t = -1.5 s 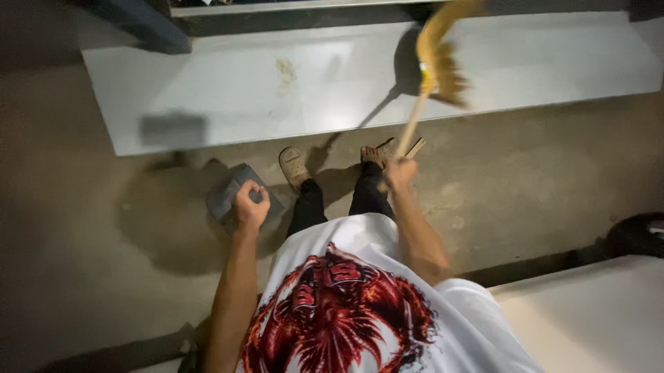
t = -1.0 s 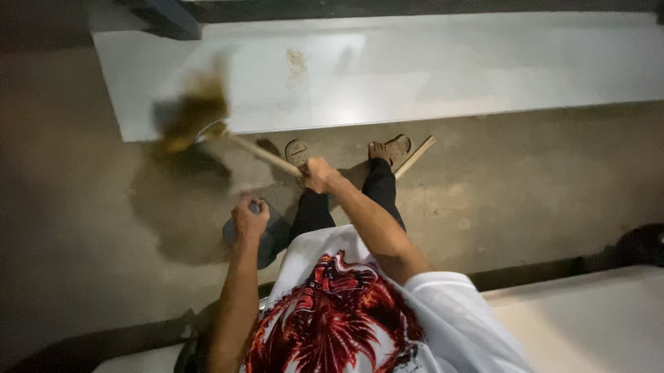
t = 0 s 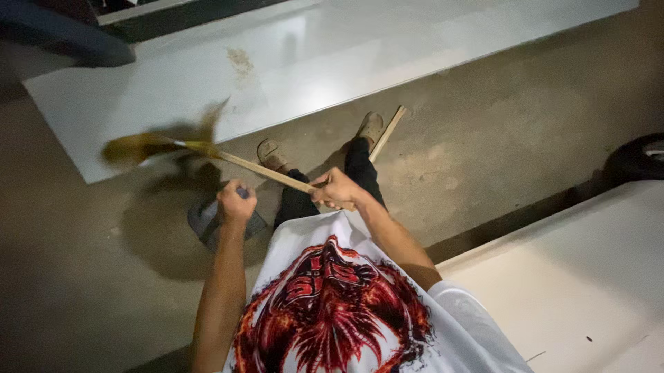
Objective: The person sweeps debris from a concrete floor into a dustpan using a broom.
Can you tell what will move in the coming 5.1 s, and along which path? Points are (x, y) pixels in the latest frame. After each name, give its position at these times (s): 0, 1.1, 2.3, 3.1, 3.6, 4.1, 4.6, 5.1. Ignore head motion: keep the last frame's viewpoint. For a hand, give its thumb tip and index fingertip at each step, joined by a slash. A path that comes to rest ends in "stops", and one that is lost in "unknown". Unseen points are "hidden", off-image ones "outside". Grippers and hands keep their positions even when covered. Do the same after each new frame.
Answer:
yellow straw broom with wooden handle: (213, 151) (339, 43) (203, 163) (244, 72) (92, 158) (67, 175) (137, 164) (114, 147)
dark gray long-handled dustpan: (216, 217) (269, 200) (208, 278) (194, 285) (140, 276) (91, 298) (78, 306) (119, 310)
left hand: (251, 190)/(244, 185) (291, 162)/(286, 166) (232, 227)/(224, 226) (183, 246)/(180, 250) (153, 224)/(149, 231) (111, 248)/(106, 249) (110, 260)/(104, 259) (151, 249)/(136, 241)
right hand: (314, 199)/(310, 193) (365, 124)/(364, 123) (277, 204)/(281, 203) (259, 139)/(264, 142) (234, 175)/(231, 165) (175, 185)/(178, 183) (191, 220)/(198, 217) (237, 213)/(240, 196)

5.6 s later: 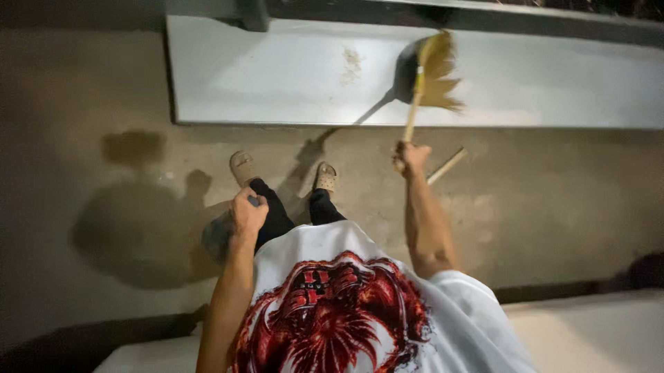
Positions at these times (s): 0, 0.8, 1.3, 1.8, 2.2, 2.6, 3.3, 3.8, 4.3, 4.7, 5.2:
yellow straw broom with wooden handle: (418, 93) (231, 99) (323, 115) (307, 82) (390, 80) (200, 138) (436, 166) (471, 178) (516, 172) (544, 203) outside
dark gray long-handled dustpan: (224, 234) (189, 236) (191, 209) (204, 218) (205, 231) (187, 227) (165, 178) (256, 154) (417, 112) (548, 118) outside
left hand: (262, 199)/(255, 198) (228, 199)/(221, 199) (241, 183)/(234, 181) (243, 181)/(236, 181) (239, 192)/(232, 194) (222, 189)/(216, 189) (229, 156)/(224, 142) (344, 136)/(336, 128) (482, 118)/(474, 114) (597, 109)/(586, 103) outside
right hand: (399, 143)/(397, 148) (327, 197)/(325, 183) (329, 186)/(327, 186) (364, 176)/(366, 163) (363, 124)/(363, 137) (280, 183)/(280, 177) (389, 204)/(394, 209) (425, 218)/(423, 216) (452, 220)/(456, 216) (497, 223)/(495, 225) (573, 272)/(569, 262)

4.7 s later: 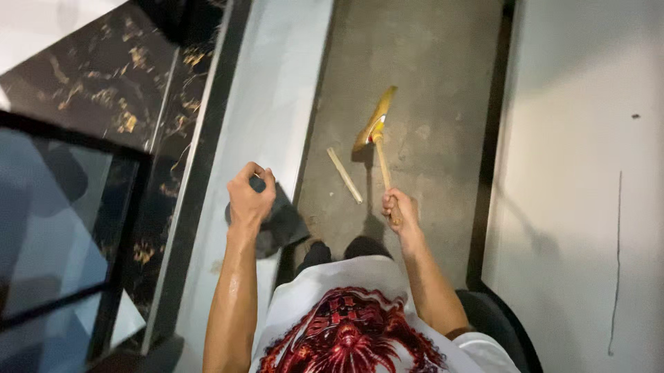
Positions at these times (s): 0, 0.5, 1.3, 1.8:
yellow straw broom with wooden handle: (378, 143) (496, 2) outside outside
dark gray long-handled dustpan: (268, 216) (363, 82) outside outside
left hand: (268, 170)/(262, 177) (344, 52)/(338, 62) outside outside
right hand: (388, 192)/(390, 194) (454, 133)/(443, 132) outside outside

